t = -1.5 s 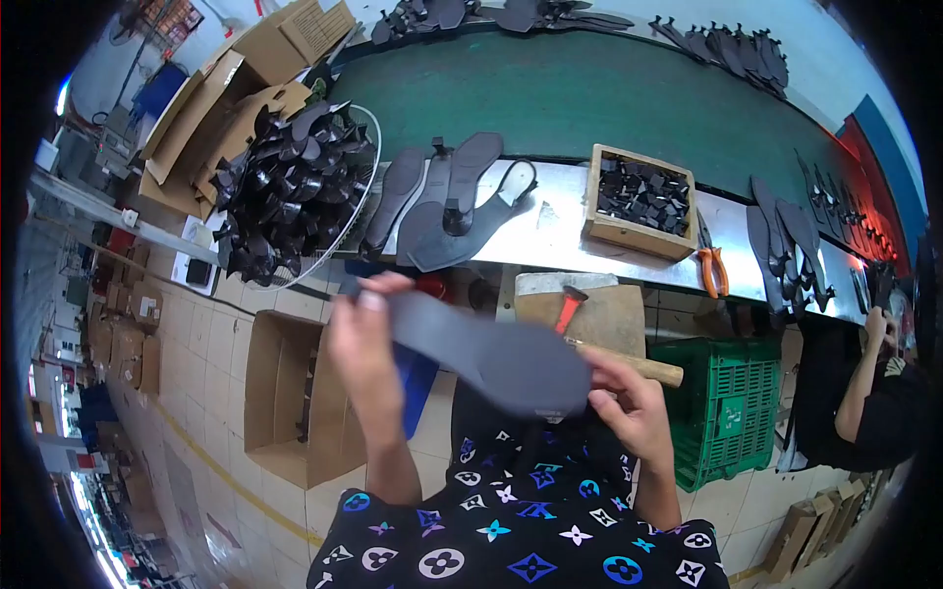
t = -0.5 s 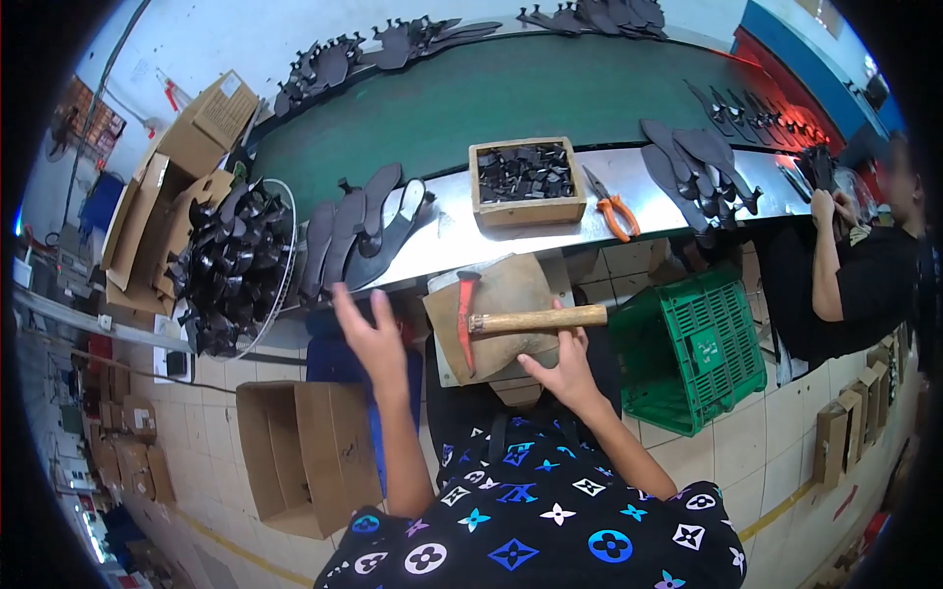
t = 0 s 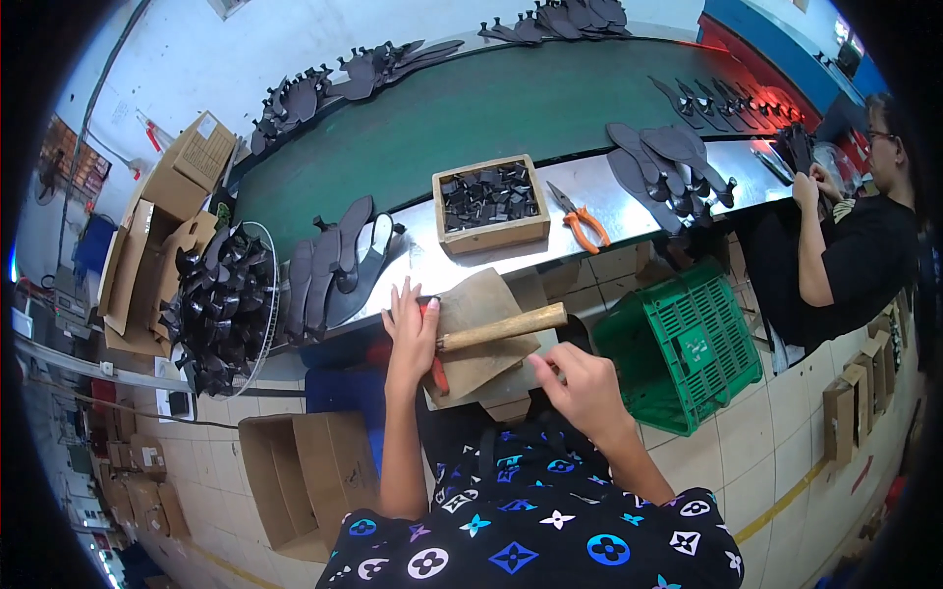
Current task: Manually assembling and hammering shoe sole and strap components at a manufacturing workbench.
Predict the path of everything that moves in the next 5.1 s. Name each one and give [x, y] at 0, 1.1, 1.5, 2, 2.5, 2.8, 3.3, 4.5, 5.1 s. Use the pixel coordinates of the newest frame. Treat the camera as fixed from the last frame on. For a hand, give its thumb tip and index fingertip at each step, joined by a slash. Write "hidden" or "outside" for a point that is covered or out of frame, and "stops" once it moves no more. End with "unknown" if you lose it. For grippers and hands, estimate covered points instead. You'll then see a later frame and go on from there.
red-headed hammer with wooden handle: [471, 336] [654, 320] [647, 305] [692, 298] [760, 364] [766, 398] [722, 301] [472, 292] [594, 276]
dark heeled shoe sole: [688, 155] [688, 155] [688, 155] [688, 155] [688, 155] [688, 157] [479, 270] [500, 371] [498, 370]
small black heel tip with pin: hidden hidden [476, 190] [654, 283] [740, 338] [742, 376] [666, 316] hidden [455, 303]
left hand: [433, 303]/[415, 285] [449, 199]/[446, 190] [478, 193]/[477, 186] [631, 292]/[637, 282] [719, 216]/[707, 194] [720, 194]/[711, 182] [449, 189]/[458, 177] [469, 314]/[465, 296] [476, 325]/[445, 275]
right hand: [520, 387]/[543, 368] [611, 337]/[607, 348] [607, 329]/[607, 297] [646, 302]/[647, 284] [728, 347]/[734, 350] [735, 384]/[739, 389] [673, 327]/[671, 317] [481, 310]/[474, 289] [537, 365]/[538, 309]

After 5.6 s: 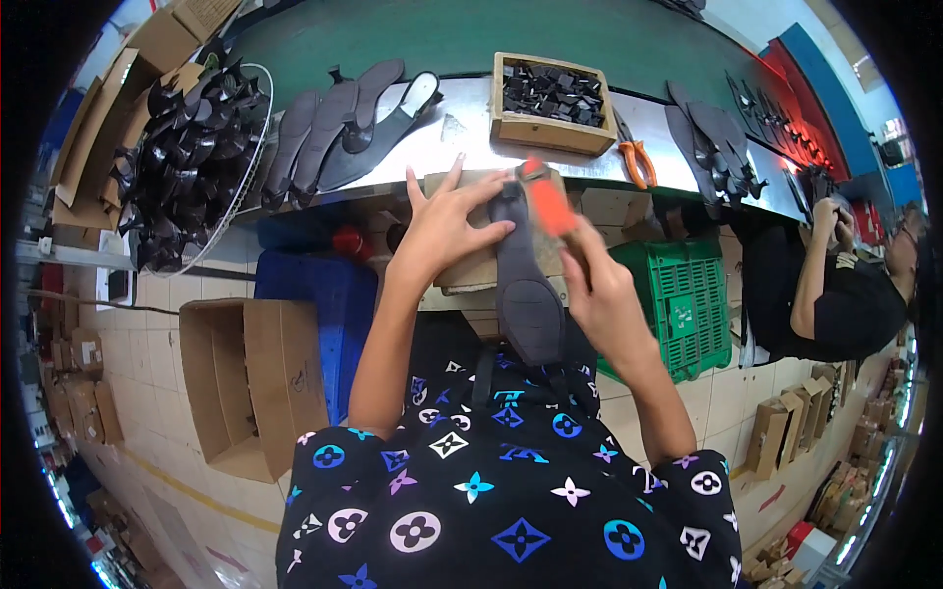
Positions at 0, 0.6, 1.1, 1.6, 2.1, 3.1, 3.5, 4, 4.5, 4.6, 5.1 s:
red-headed hammer with wooden handle: [557, 218] [508, 258] [518, 263] [518, 263] [518, 263] [654, 323] [651, 281] [702, 204] [636, 197] [633, 193] [518, 164]
dark heeled shoe sole: [523, 277] [523, 414] [541, 420] [432, 210] [375, 174] [305, 134] stops
dark heeled shoe sole: hidden hidden hidden hidden [712, 122] [494, 226] [494, 226] [494, 226] [494, 226] [494, 226] [487, 273]
small black heel tip with pin: [510, 188] [542, 319] [559, 321] hidden hidden hidden hidden hidden hidden hidden hidden
small black heel tip with pin: hidden hidden hidden hidden hidden hidden hidden [566, 192] [553, 218] [550, 213] [486, 187]
left hand: [505, 233]/[502, 183] [544, 363]/[548, 368] [566, 364]/[577, 401] [312, 175]/[331, 173] [408, 158]/[358, 100] [494, 93]/[494, 87] [492, 86]/[486, 84] [550, 191]/[556, 189] [538, 224]/[552, 228] [523, 217]/[527, 214] [488, 196]/[481, 180]
right hand: [583, 270]/[588, 220] [542, 296]/[523, 262] [599, 327]/[534, 351] [675, 202]/[660, 196] [705, 128]/[701, 134] [637, 325]/[635, 328] [624, 281]/[622, 285] [632, 230]/[625, 186] [555, 239]/[557, 213] [555, 230]/[559, 209] [503, 192]/[501, 172]

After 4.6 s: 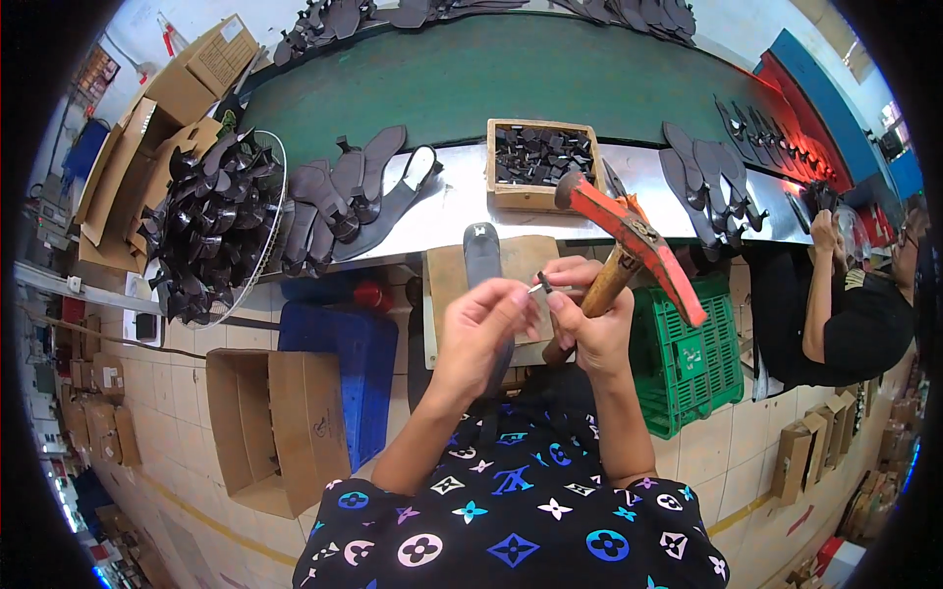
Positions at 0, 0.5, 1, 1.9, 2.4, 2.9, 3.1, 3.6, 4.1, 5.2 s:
red-headed hammer with wooden handle: [622, 258] [518, 229] [500, 251] [621, 309] [555, 291] [490, 303] [496, 312] stops
dark heeled shoe sole: [485, 280] [491, 335] [502, 345] [500, 339] [502, 345] [512, 464] [511, 487] [511, 527] [519, 508] [700, 328]
small black heel tip with pin: [542, 283] [489, 252] [488, 257] [485, 267] [485, 267] [526, 389] [540, 420] [580, 487] [564, 444] [739, 324]
left hand: [516, 288]/[522, 283] [491, 260]/[484, 245] [490, 274]/[483, 253] [497, 293]/[457, 217] [492, 294]/[487, 260] [529, 415]/[527, 425] [535, 442]/[547, 453] [543, 504]/[562, 507] [535, 471]/[537, 457] [642, 326]/[636, 265]
right hand: [547, 299]/[550, 279] [503, 258]/[502, 238] [508, 272]/[506, 252] [560, 340]/[557, 299] [555, 324]/[557, 292] [524, 317]/[524, 292] [559, 433]/[533, 394] [575, 508]/[569, 459] [544, 463]/[519, 415] [720, 301]/[732, 303]

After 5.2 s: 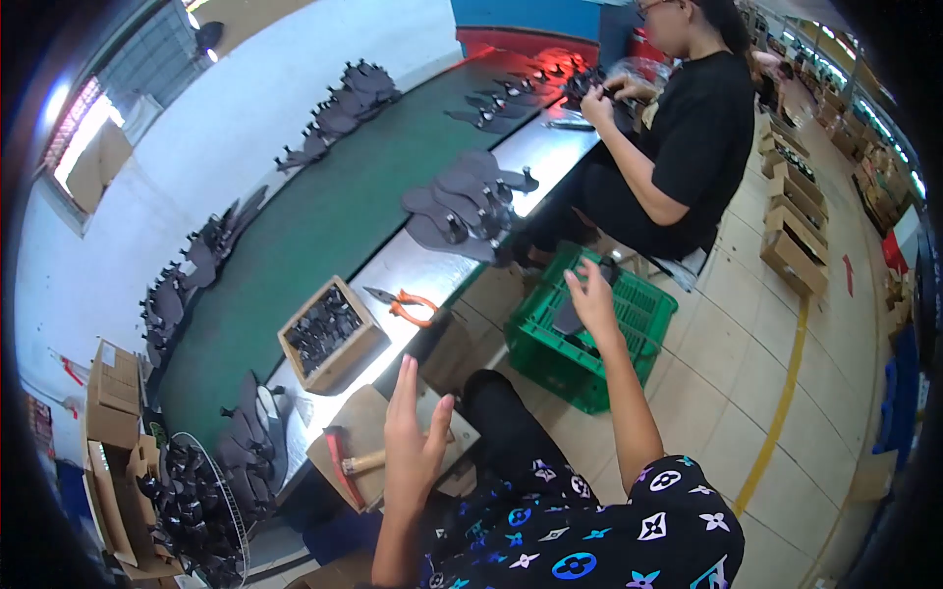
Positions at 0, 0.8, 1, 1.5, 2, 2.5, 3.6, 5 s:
red-headed hammer with wooden handle: [365, 462] [378, 453] [381, 451] [558, 385] [532, 370] [475, 332] [344, 387] [353, 433]
dark heeled shoe sole: hidden [280, 458] [334, 508] [383, 467] [383, 467] [383, 467] [399, 474] [392, 477]
small black heel tip with pin: hidden hidden hidden hidden hidden [299, 344] [353, 418] [352, 422]
left hand: [449, 399]/[410, 360] [266, 446]/[251, 437] [290, 478]/[282, 462] [323, 357]/[313, 346] [316, 328]/[307, 314] [309, 353]/[294, 337] [365, 426]/[354, 418] [360, 434]/[349, 415]
right hand: [563, 275]/[580, 261] [368, 465]/[341, 434] [431, 453]/[410, 418] [543, 417]/[544, 413] [507, 403]/[504, 404] [431, 378]/[420, 373] [357, 418]/[353, 407] [385, 462]/[370, 435]

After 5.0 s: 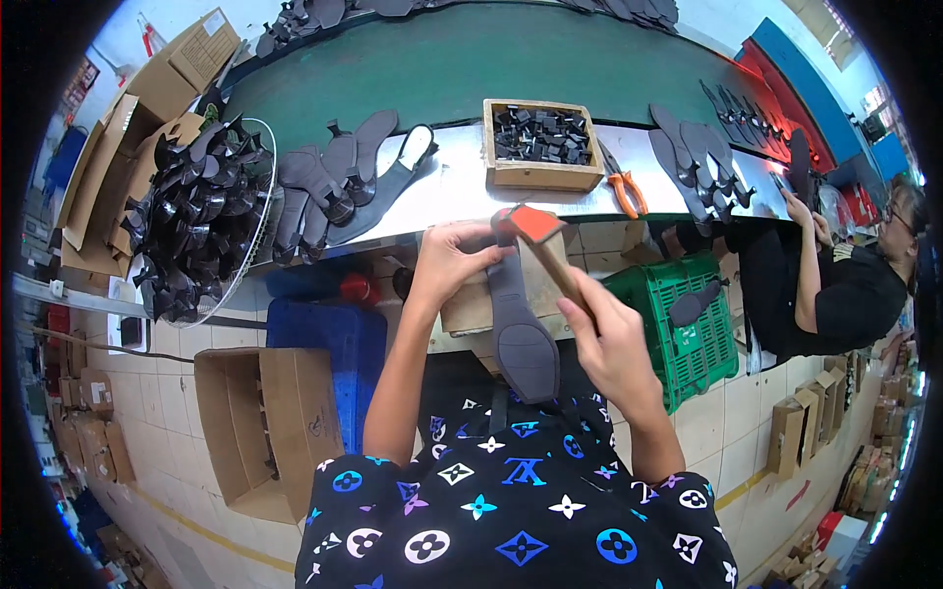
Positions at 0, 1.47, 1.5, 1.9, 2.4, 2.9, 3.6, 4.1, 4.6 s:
red-headed hammer with wooden handle: [545, 250] [503, 288] [503, 288] [503, 288] [503, 288] [503, 288] [490, 282] [602, 354] [621, 337]
dark heeled shoe sole: [517, 321] [532, 498] [535, 500] [531, 513] [526, 424] [292, 166] [302, 174] [308, 179] [308, 179]
dark heeled shoe sole: hidden hidden hidden hidden hidden hidden [582, 224] [525, 306] [522, 275]
small black heel tip with pin: [502, 236] [591, 436] [594, 442] [595, 446] hidden hidden hidden hidden hidden
left hand: [503, 254]/[502, 226] [565, 456]/[581, 452] [568, 462]/[583, 458] [561, 486]/[572, 472] [572, 381]/[567, 371] [333, 144]/[321, 149] [459, 223]/[455, 199] [487, 248]/[465, 201] [517, 147]/[518, 139]
right hand: [569, 306]/[573, 268] [593, 442]/[570, 414] [595, 449]/[573, 421] [604, 462]/[579, 419] [584, 367]/[566, 359] [713, 157]/[722, 159] [535, 285]/[552, 229] [603, 378]/[617, 377] [624, 338]/[627, 337]

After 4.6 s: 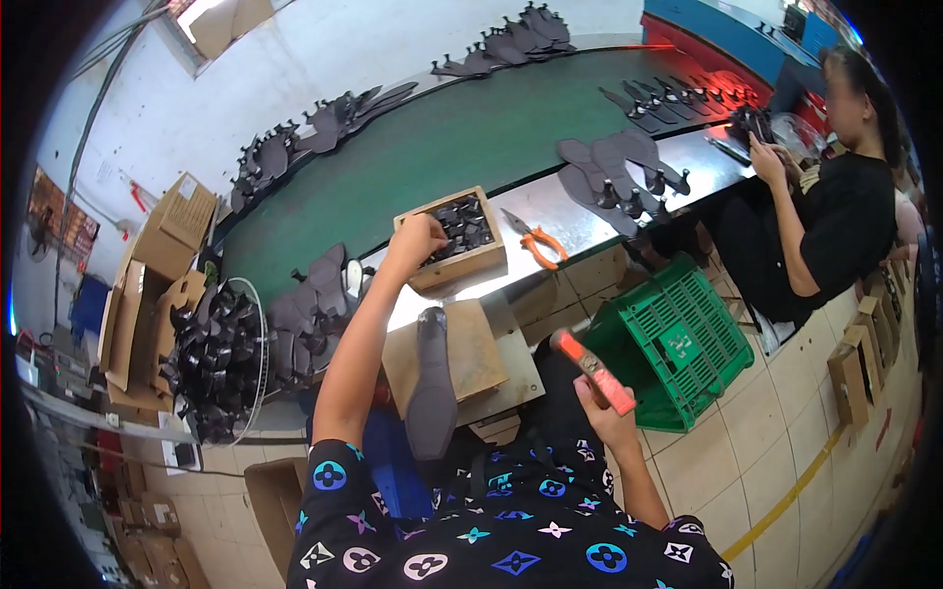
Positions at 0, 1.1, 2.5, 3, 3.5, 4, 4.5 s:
red-headed hammer with wooden handle: [595, 380] [542, 295] [438, 305] [430, 333] [441, 346] [519, 341] [445, 343]
dark heeled shoe sole: [432, 386] [432, 386] [471, 400] [472, 402] [469, 398] [472, 396] [470, 482]
small black heel tip with pin: hidden [448, 358] [433, 329] [433, 329] [434, 330] [436, 333] [447, 413]
left hand: [442, 246]/[441, 238] [438, 374]/[439, 371] [442, 343]/[433, 326] [438, 345]/[430, 328] [436, 345]/[430, 321] [447, 361]/[416, 313] [448, 432]/[453, 429]
right hand: [578, 385]/[583, 383] [463, 364]/[455, 343] [439, 335]/[436, 321] [446, 339]/[445, 325] [465, 373]/[459, 345] [468, 383]/[459, 355] [479, 359]/[460, 331]

